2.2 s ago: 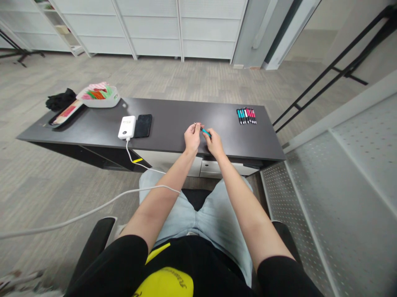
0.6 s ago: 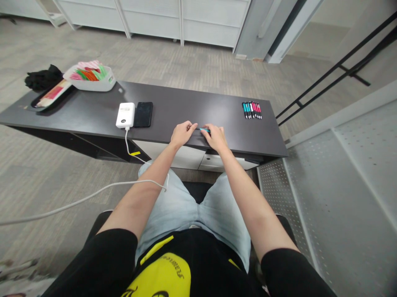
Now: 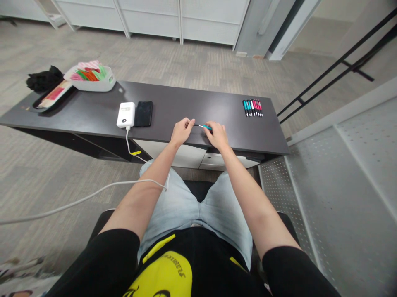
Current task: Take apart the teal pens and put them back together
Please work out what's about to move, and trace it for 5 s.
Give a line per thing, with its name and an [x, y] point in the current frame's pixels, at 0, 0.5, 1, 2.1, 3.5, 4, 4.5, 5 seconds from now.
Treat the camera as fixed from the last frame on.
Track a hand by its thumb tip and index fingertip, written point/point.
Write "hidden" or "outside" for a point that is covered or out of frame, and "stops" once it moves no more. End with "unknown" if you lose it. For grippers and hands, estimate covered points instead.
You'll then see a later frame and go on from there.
teal pen barrel: [208, 128] [212, 127] [217, 124] hidden [232, 124] stops
black pen grip section: [193, 125] [189, 119] [189, 119] [174, 113] hidden hidden [195, 124] [195, 124]
white ink refill: [201, 126] [202, 122] [210, 117] [185, 135] [223, 117] [227, 115] stops
left hand: [195, 119]/[189, 128] [189, 114]/[186, 120] [190, 116]/[185, 119] [171, 111]/[168, 114] [197, 131]/[198, 126] [209, 132]/[210, 124] [218, 128]/[218, 128] [203, 127]/[202, 125]
right hand: [203, 127]/[201, 128] [207, 125]/[205, 127] [211, 120]/[209, 123] [190, 134]/[188, 136] [227, 122]/[227, 124] stops

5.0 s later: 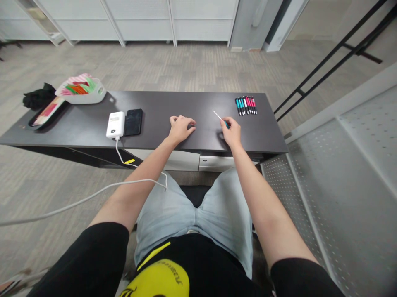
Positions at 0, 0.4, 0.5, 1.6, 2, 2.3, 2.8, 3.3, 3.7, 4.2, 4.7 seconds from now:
teal pen barrel: [226, 124] [228, 123] [228, 122] [215, 128] [222, 126] [224, 125] [223, 125] [217, 125] [217, 126] [210, 125] [208, 123]
white ink refill: [218, 116] [221, 115] [221, 114] [192, 125] [199, 127] [201, 125] [201, 127] stops
left hand: [195, 130]/[194, 128] [186, 128]/[187, 122] [181, 128]/[180, 121] [184, 126]/[185, 129] [196, 131]/[198, 129] [200, 130]/[202, 128] [201, 132]/[204, 126] [197, 129]/[198, 125] [169, 128]/[167, 122] [174, 127]/[168, 123] [174, 128]/[166, 123]
right hand: [220, 120]/[221, 123] [222, 119]/[222, 122] [223, 117]/[222, 121] [207, 128]/[208, 129] [213, 121]/[218, 124] [215, 118]/[220, 123] [215, 120]/[216, 123] [214, 126]/[212, 122] [211, 125]/[218, 123] [211, 127]/[208, 120] [212, 124]/[205, 117]

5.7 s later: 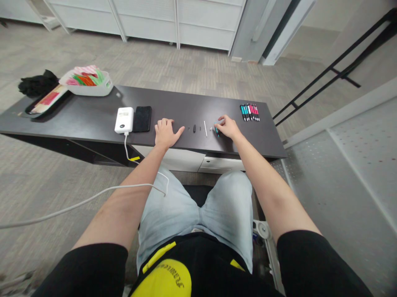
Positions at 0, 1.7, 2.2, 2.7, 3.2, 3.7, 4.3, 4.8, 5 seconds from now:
teal pen barrel: [217, 130] [219, 129] [219, 129] [219, 129] [219, 128] [229, 119] [228, 121] [223, 123] [211, 125]
left hand: [181, 128]/[173, 122] [181, 129]/[173, 121] [181, 129]/[172, 121] [182, 128]/[173, 121] [180, 128]/[173, 122] [182, 126]/[178, 117] [210, 128]/[211, 131] [193, 125]/[196, 126] [193, 125]/[194, 126]
right hand: [216, 125]/[218, 122] [237, 131]/[238, 125] unknown

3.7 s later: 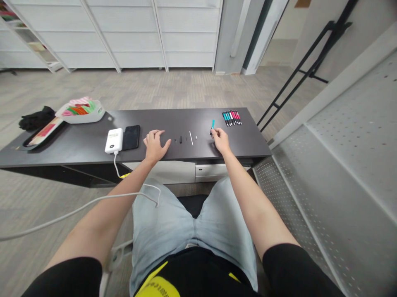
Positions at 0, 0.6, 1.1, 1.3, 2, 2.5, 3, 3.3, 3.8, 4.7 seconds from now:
teal pen barrel: [213, 126] [212, 129] [207, 131] [196, 134] [192, 140] [204, 129] [202, 132] [198, 135] [200, 132] [202, 130]
left hand: [169, 139]/[165, 131] [197, 137]/[197, 140] [179, 137]/[183, 137] [180, 136]/[181, 138] [183, 137]/[183, 140] [182, 136]/[181, 137] [183, 140]/[183, 138] [186, 143]/[186, 138] [183, 138]/[185, 140] [179, 141]/[182, 142]
right hand: [211, 129]/[212, 134] [209, 132]/[212, 134] [207, 134]/[208, 135] [198, 137]/[197, 138] [192, 142]/[191, 142] [201, 133]/[202, 133] [199, 135]/[201, 135] [194, 138]/[199, 138] [196, 136]/[201, 135] [200, 135]/[201, 133]

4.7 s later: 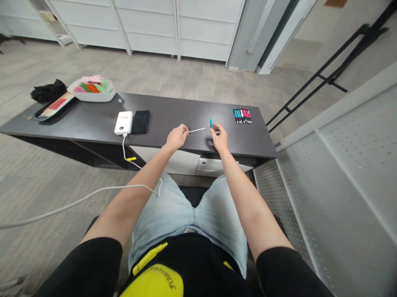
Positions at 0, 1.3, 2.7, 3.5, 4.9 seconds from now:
teal pen barrel: [212, 125] [204, 131] stops
white ink refill: [197, 130] [197, 126] [200, 122] stops
left hand: [187, 132]/[190, 134] [191, 125]/[194, 125] [198, 121]/[201, 116] [200, 123]/[200, 122] [191, 116]/[186, 119]
right hand: [209, 128]/[210, 127] [201, 133]/[198, 132] stops

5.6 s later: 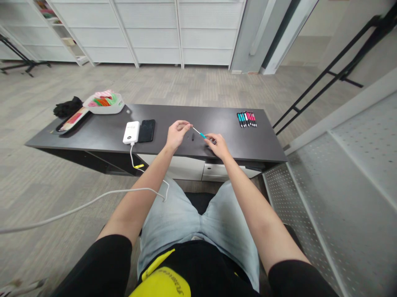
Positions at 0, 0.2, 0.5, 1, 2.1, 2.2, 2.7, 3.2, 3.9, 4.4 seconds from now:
black pen grip section: [193, 137] [193, 137] [193, 137] [193, 137] [186, 130] [186, 131] [186, 131] [188, 132] [193, 137] [197, 138]
left hand: [193, 124]/[188, 125] [191, 124]/[187, 124] [194, 125]/[190, 125] [195, 133]/[195, 129] [188, 132]/[185, 131] [187, 132]/[185, 131] [187, 133]/[186, 131] [189, 134]/[187, 133] [193, 137]/[190, 135] [195, 138]/[192, 138]

